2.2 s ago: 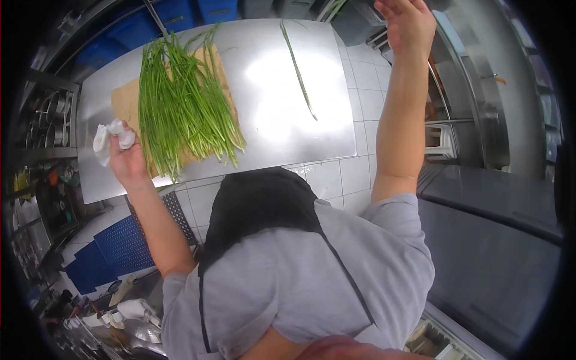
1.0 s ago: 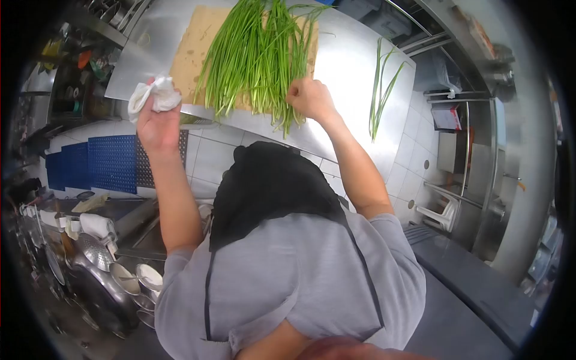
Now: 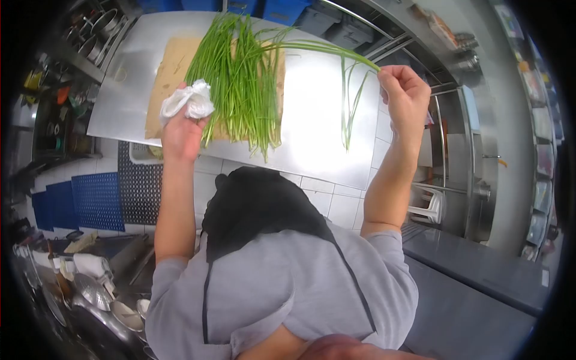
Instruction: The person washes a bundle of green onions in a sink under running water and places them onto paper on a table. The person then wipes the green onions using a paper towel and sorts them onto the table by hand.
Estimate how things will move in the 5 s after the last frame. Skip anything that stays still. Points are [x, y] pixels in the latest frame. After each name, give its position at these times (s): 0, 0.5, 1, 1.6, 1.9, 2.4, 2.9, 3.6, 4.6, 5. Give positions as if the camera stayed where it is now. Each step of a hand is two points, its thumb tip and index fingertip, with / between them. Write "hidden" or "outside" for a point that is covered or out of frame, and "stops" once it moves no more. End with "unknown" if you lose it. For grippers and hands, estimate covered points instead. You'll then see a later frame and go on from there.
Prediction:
crumpled white paper towel: [188, 101] [235, 110] [235, 112] [192, 73] [149, 76] [197, 89] [209, 96] [131, 77] [170, 108] [168, 121]
green onion stalk: [320, 48] [227, 94] [207, 96] [241, 94] [303, 89] [239, 39] [185, 83] [396, 56] [354, 94] hidden
left hand: [186, 102]/[186, 86] [234, 109]/[230, 91] [240, 113]/[242, 104] [196, 69]/[200, 62] [150, 70]/[151, 65] [189, 92]/[201, 71] [212, 94]/[217, 81] [134, 74]/[140, 62] [166, 109]/[170, 94] [167, 122]/[165, 106]
right hand: [385, 73]/[381, 72] [267, 108]/[267, 110] [252, 124]/[260, 125] [323, 140]/[329, 140] [376, 126]/[380, 129] [261, 79]/[260, 74] [246, 121]/[251, 117] [419, 108]/[418, 108] [314, 126]/[314, 123] [263, 126]/[268, 127]

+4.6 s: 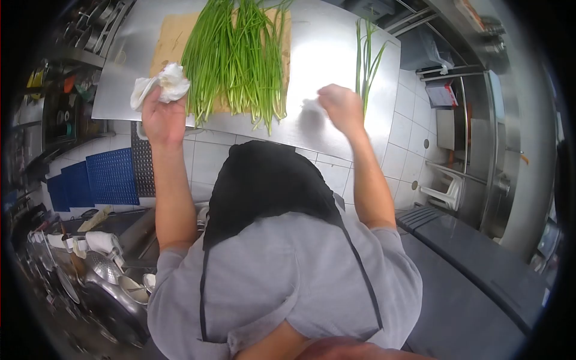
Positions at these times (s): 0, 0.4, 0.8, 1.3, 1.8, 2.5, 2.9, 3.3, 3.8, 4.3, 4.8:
crumpled white paper towel: [161, 85] [161, 98] [165, 95] [177, 86] [231, 74] [180, 59] [131, 71] [202, 59] [222, 57] [188, 46] [137, 60]
green onion stalk: hidden hidden [253, 47] [261, 46] [224, 40] [231, 80] [306, 34] [215, 22] [192, 26] [214, 68] [391, 62]
left hand: [156, 88]/[161, 72] [159, 100]/[157, 85] [164, 97]/[161, 83] [176, 84]/[174, 71] [232, 77]/[235, 55] [181, 58]/[187, 48] [130, 71]/[132, 61] [202, 70]/[199, 47] [212, 65]/[225, 50] [186, 46]/[194, 35] [131, 64]/[137, 51]
right hand: [321, 97]/[321, 93] [264, 97]/[269, 98] [256, 85]/[258, 85] [293, 70]/[298, 70] [260, 61]/[266, 61] [311, 113]/[317, 113] [360, 84]/[361, 87] [231, 49]/[233, 53] [230, 78]/[237, 78] [287, 110]/[290, 109] [409, 107]/[409, 107]

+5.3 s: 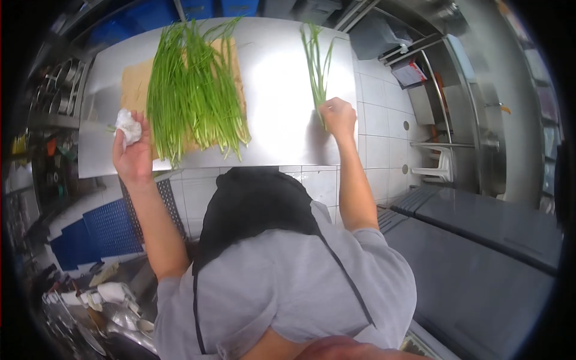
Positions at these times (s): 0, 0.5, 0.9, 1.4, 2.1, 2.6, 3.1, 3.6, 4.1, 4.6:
crumpled white paper towel: [128, 127] [130, 135] [132, 142] [140, 133] [192, 106] [189, 101] [114, 103] [179, 119] [222, 110] [217, 117]
green onion stalk: hidden hidden hidden [217, 89] [160, 90] [183, 103] [266, 85] [231, 59] [217, 77] [202, 79]
left hand: [119, 131]/[127, 114] [118, 144]/[123, 129] [121, 150]/[125, 137] [131, 140]/[134, 127] [180, 117]/[191, 102] [183, 100]/[188, 92] [108, 105]/[110, 101] [169, 109]/[176, 103] [228, 91]/[227, 90] [220, 98]/[217, 92]
right hand: [324, 107]/[326, 107] [233, 130]/[236, 128] [228, 130]/[232, 129] [235, 123]/[239, 119] [205, 113]/[207, 109] [227, 131]/[229, 126] [334, 115]/[337, 110] [266, 98]/[264, 91] [249, 110]/[247, 104] [248, 107]/[249, 105]

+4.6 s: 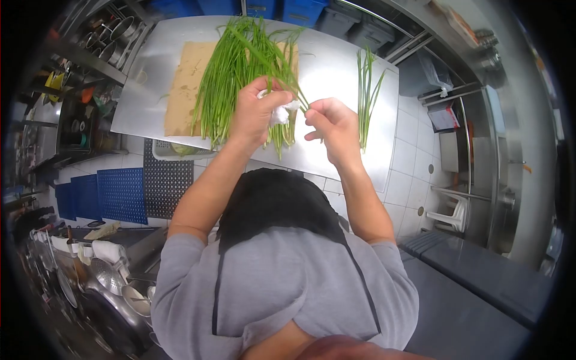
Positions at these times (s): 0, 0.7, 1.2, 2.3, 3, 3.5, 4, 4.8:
crumpled white paper towel: [279, 110] [284, 105] [224, 62] [261, 101] [265, 93] [253, 69] [216, 48] [193, 88]
green onion stalk: [275, 72] [279, 76] [296, 87] [257, 88] [251, 71] [266, 83] [312, 92] [376, 98]
left hand: [287, 94]/[285, 88] [294, 88]/[293, 78] [226, 45]/[225, 39] [247, 93]/[266, 88] [270, 96]/[273, 91] [255, 67]/[260, 63] [214, 45]/[217, 40] [187, 88]/[197, 79]
right hand: [310, 110]/[310, 108] [314, 115]/[313, 114] [349, 120]/[348, 119] [279, 98]/[279, 96] [273, 114]/[276, 115] [320, 125]/[320, 123] [380, 134]/[380, 131] [379, 121]/[380, 122]

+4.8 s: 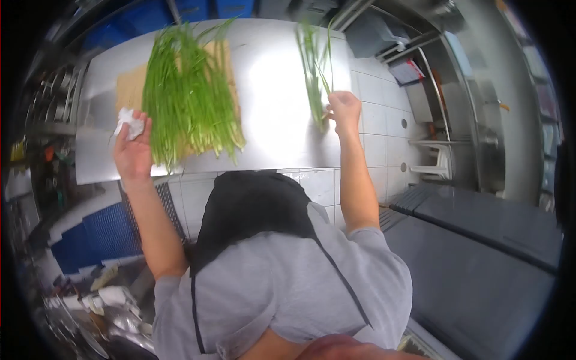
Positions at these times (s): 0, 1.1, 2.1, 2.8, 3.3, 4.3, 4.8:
crumpled white paper towel: [130, 123] [143, 138] [214, 121] [126, 120] [213, 136] [215, 124] [131, 123]
green onion stalk: hidden [228, 105] [194, 102] [220, 86] [205, 97] [213, 99] [275, 18]
left hand: [123, 126]/[131, 113] [129, 143]/[142, 128] [223, 120]/[224, 111] [120, 100]/[120, 102] [223, 120]/[222, 120] [213, 106]/[214, 101] [120, 117]/[124, 114]
right hand: [330, 95]/[332, 96] [236, 144]/[240, 144] [231, 128]/[235, 126] [264, 115]/[266, 115] [233, 123]/[236, 123] [251, 124]/[252, 124] [316, 22]/[314, 18]

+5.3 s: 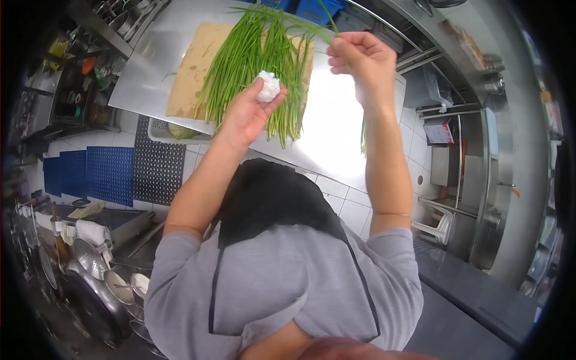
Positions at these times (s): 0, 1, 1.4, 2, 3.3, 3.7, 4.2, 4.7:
crumpled white paper towel: [267, 86] [286, 90] [272, 71] hidden hidden hidden hidden hidden
green onion stalk: [313, 27] [270, 68] [250, 54] hidden hidden hidden hidden hidden
left hand: [257, 80]/[272, 81] [283, 91]/[291, 86] [267, 62]/[274, 60] unknown
right hand: [336, 42]/[336, 40] [295, 96]/[295, 96] [322, 92]/[319, 88] [470, 262]/[462, 230] [469, 329]/[461, 327] [466, 339]/[464, 320] [462, 334]/[461, 323] [462, 336]/[462, 326]

